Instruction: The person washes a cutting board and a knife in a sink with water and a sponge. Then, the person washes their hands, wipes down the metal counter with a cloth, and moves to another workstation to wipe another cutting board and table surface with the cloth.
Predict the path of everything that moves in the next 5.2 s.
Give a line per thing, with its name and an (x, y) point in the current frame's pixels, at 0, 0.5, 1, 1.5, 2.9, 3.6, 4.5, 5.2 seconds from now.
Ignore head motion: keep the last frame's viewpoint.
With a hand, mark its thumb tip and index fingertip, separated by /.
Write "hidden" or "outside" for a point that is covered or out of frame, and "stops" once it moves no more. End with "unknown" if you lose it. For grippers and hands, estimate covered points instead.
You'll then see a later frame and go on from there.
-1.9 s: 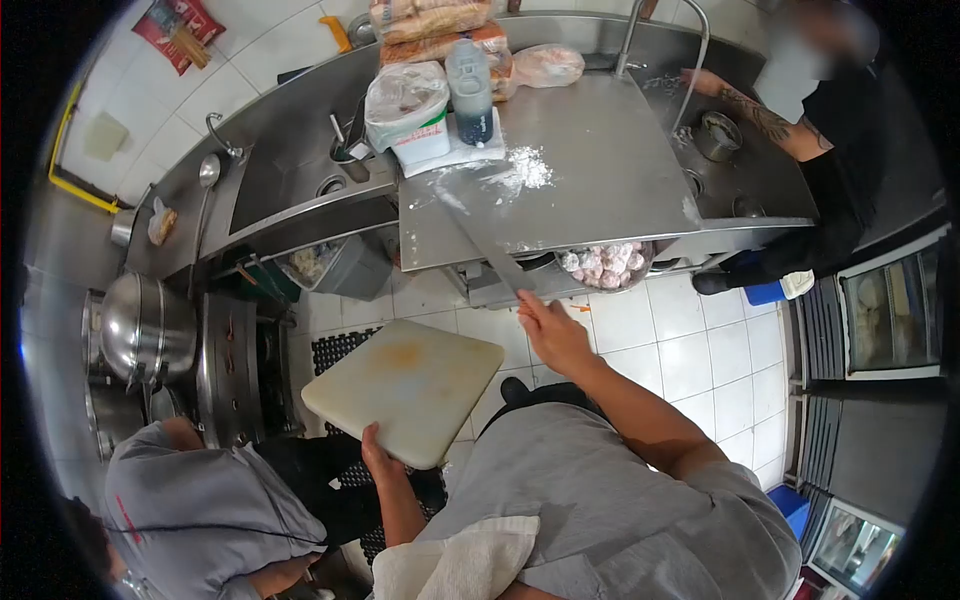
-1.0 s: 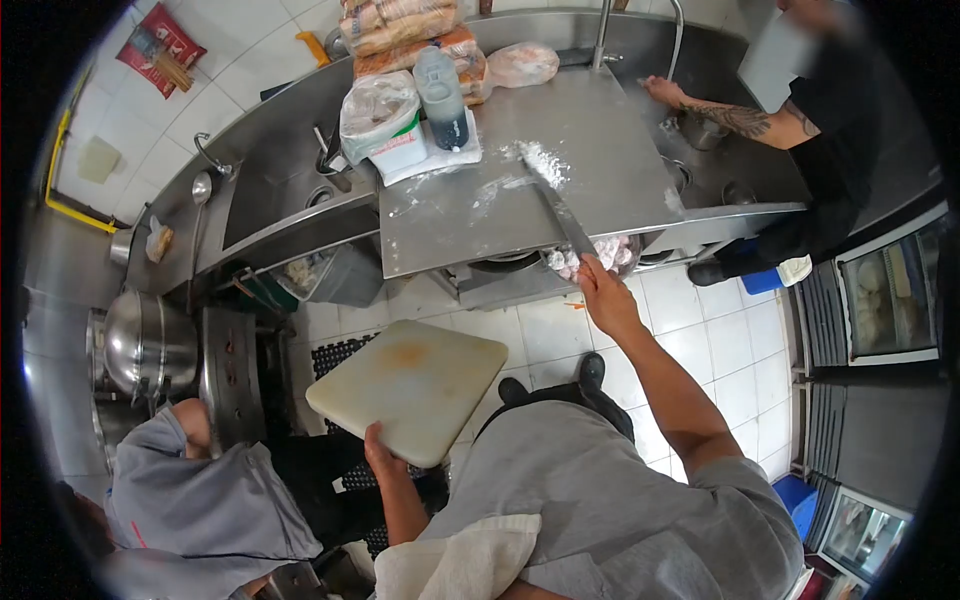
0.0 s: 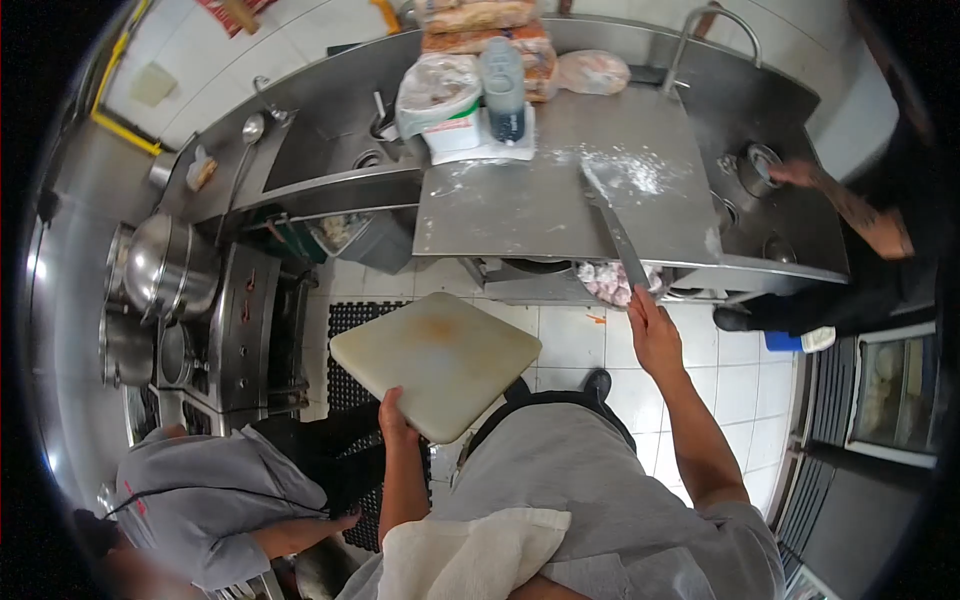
white plastic cutting board: (435, 363) (419, 376) (408, 379) (409, 372) (409, 368) (417, 368) (462, 361) (523, 358)
large knife with wooden handle: (619, 240) (531, 229) (516, 230) (576, 238) (542, 257) (622, 237) (645, 272) (681, 254)
left hand: (397, 386)/(401, 376) (385, 397)/(390, 386) (378, 399)/(384, 390) (379, 394)/(383, 383) (378, 390)/(384, 382) (383, 387)/(388, 376) (426, 388)/(423, 375) (487, 381)/(481, 368)
right hand: (627, 314)/(631, 292) (548, 297)/(552, 275) (533, 295)/(541, 274) (578, 301)/(587, 282) (556, 331)/(564, 308) (624, 299)/(630, 283) (693, 321)/(690, 302) (710, 290)/(706, 273)

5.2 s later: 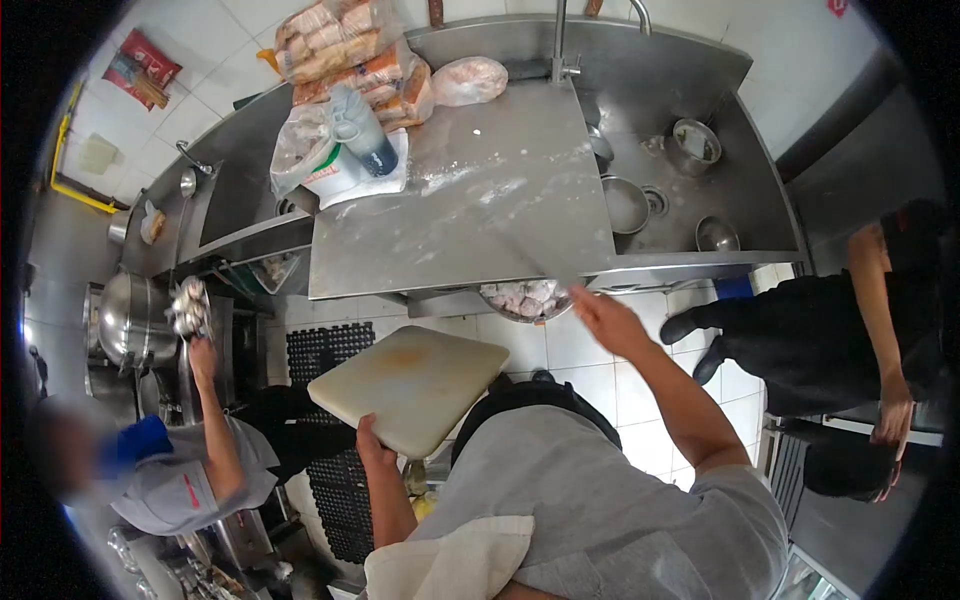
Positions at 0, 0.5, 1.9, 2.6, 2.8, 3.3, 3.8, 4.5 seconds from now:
white plastic cutting board: (410, 387) (401, 374) (391, 365) (389, 367) (391, 366) (428, 393) (460, 438) (540, 292)
large knife with wooden handle: (549, 270) (493, 267) (478, 263) (529, 285) (649, 220) (656, 98) (671, 89) (697, 122)
left hand: (372, 412)/(374, 399) (365, 396)/(370, 388) (355, 386)/(360, 378) (354, 386)/(360, 378) (360, 389)/(364, 380) (410, 455)/(400, 444) (514, 560)/(489, 546) (546, 390)/(534, 364)
right hand: (587, 306)/(584, 286) (554, 315)/(551, 290) (533, 302)/(533, 279) (578, 332)/(578, 310) (656, 266)/(663, 249) (679, 133)/(675, 120) (722, 127)/(717, 102) (744, 140)/(741, 151)

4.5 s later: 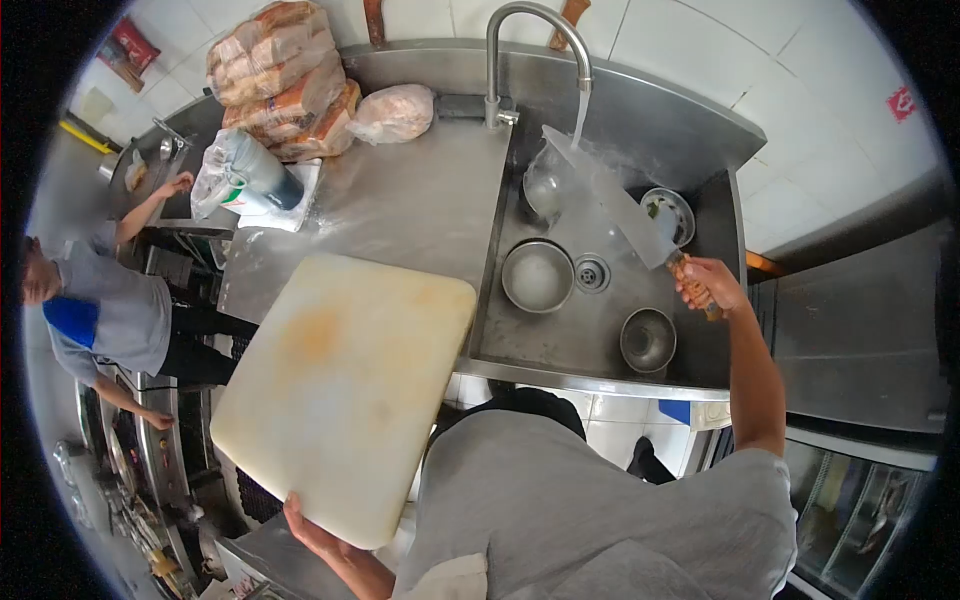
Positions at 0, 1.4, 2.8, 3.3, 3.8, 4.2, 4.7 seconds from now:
white plastic cutting board: (345, 393) (369, 317) (351, 330) (335, 339) stops
large knife with wooden handle: (630, 220) outside hidden hidden hidden hidden hidden
left hand: (291, 492)/(302, 463) (341, 402)/(355, 391) (322, 416)/(346, 397) (355, 546)/(360, 528) outside outside outside
right hand: (687, 261)/(681, 271) outside (377, 367)/(361, 362) (359, 387)/(348, 375) (336, 516)/(322, 508) (312, 549)/(306, 541) (277, 532)/(279, 529)

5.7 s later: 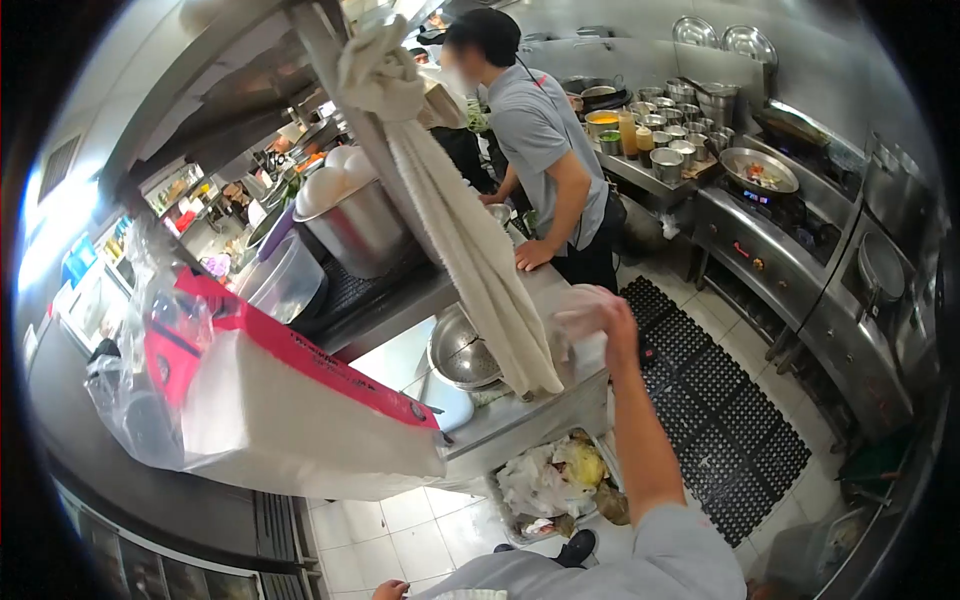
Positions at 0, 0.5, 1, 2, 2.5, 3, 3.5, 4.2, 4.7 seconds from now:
pink cloth: (582, 312) (638, 543) outside hidden hidden hidden outside hidden hidden
left hand: (408, 577)/(407, 579) (471, 528)/(473, 523) outside outside outside outside outside outside outside
right hand: (606, 306)/(602, 296) (666, 534)/(663, 527) outside unknown

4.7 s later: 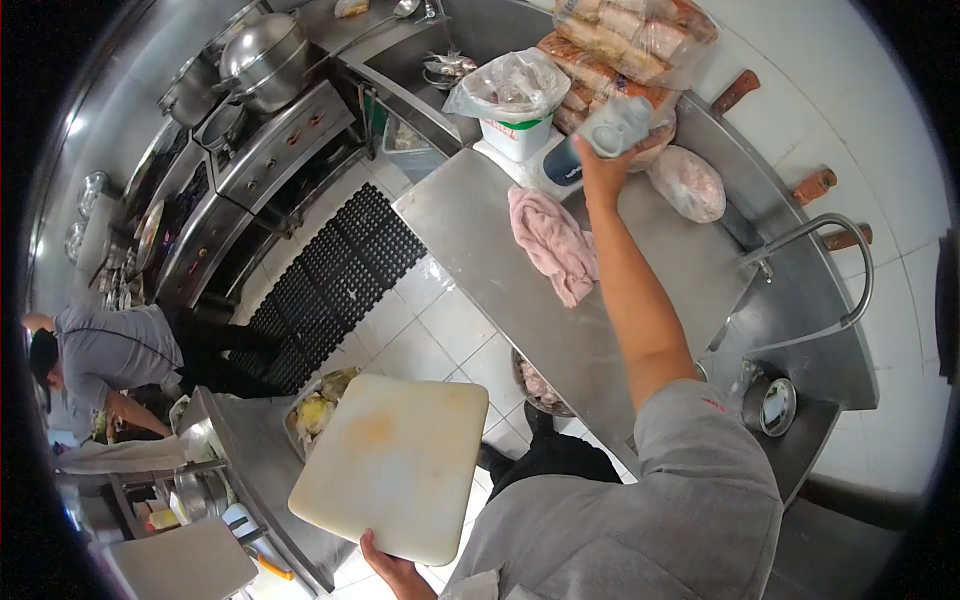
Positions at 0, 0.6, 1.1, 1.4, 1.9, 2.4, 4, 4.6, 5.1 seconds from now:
white plastic cutting board: (393, 465) (400, 463) (412, 457) (407, 453) (393, 470) (386, 466) (540, 374) (583, 307) (586, 298)
pink cloth: (552, 243) (547, 239) (556, 209) (572, 227) (470, 181) (610, 294) (744, 563) (777, 412) (775, 332)
translucent shaker bottle with dark liquid: (600, 139) (568, 131) stops
left hand: (369, 529)/(368, 509) (373, 523)/(378, 505) (381, 514)/(384, 499) (379, 509)/(381, 494) (373, 530)/(374, 516) (349, 521)/(354, 508) (472, 454)/(485, 435) (513, 359)/(518, 349) (739, 393)/(752, 372)
right hand: (579, 133)/(622, 131) (530, 235)/(522, 219) (558, 196)/(553, 182) (580, 201)/(574, 185) (449, 204)/(438, 181) (593, 307)/(596, 279) (751, 556)/(753, 546) (786, 410)/(788, 392) (791, 317)/(783, 304)

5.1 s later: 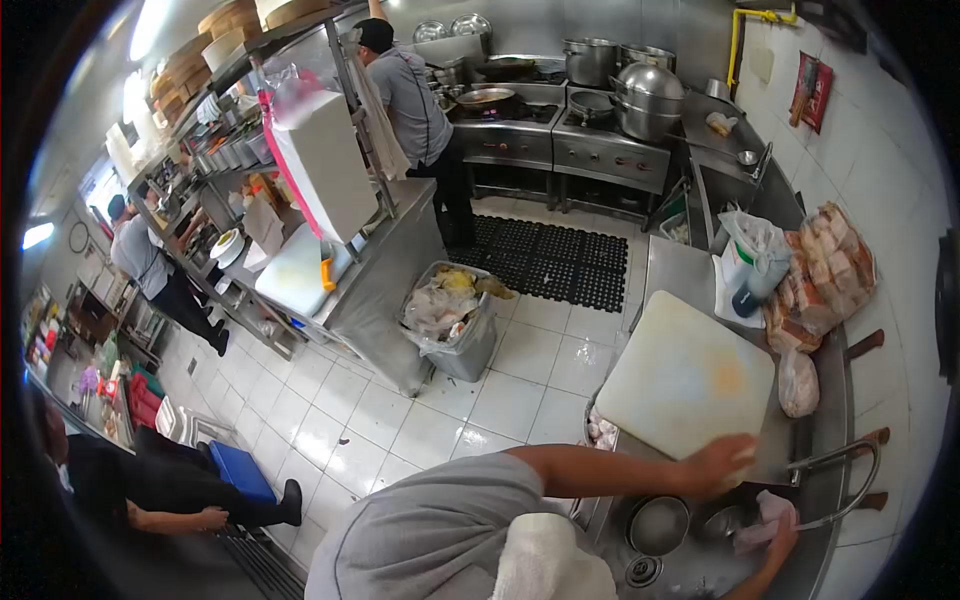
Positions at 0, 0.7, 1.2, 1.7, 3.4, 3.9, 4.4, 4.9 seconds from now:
pink cloth: (766, 520) (781, 527) (776, 532) (789, 536) (757, 542) (715, 528) (687, 517) (564, 454)
left hand: (730, 476)/(753, 452) (793, 519)/(795, 514) (775, 519)/(785, 510) (781, 525)/(781, 535) (757, 552)/(747, 560) (702, 545)/(692, 534) (673, 536)/(663, 526) (553, 473)/(554, 453)
right hand: (790, 505)/(790, 498) (792, 532)/(807, 525) (796, 531)/(796, 519) (806, 540)/(813, 533) (779, 528)/(779, 521) (733, 517)/(726, 516) (722, 500)/(719, 502) (808, 471)/(809, 467)

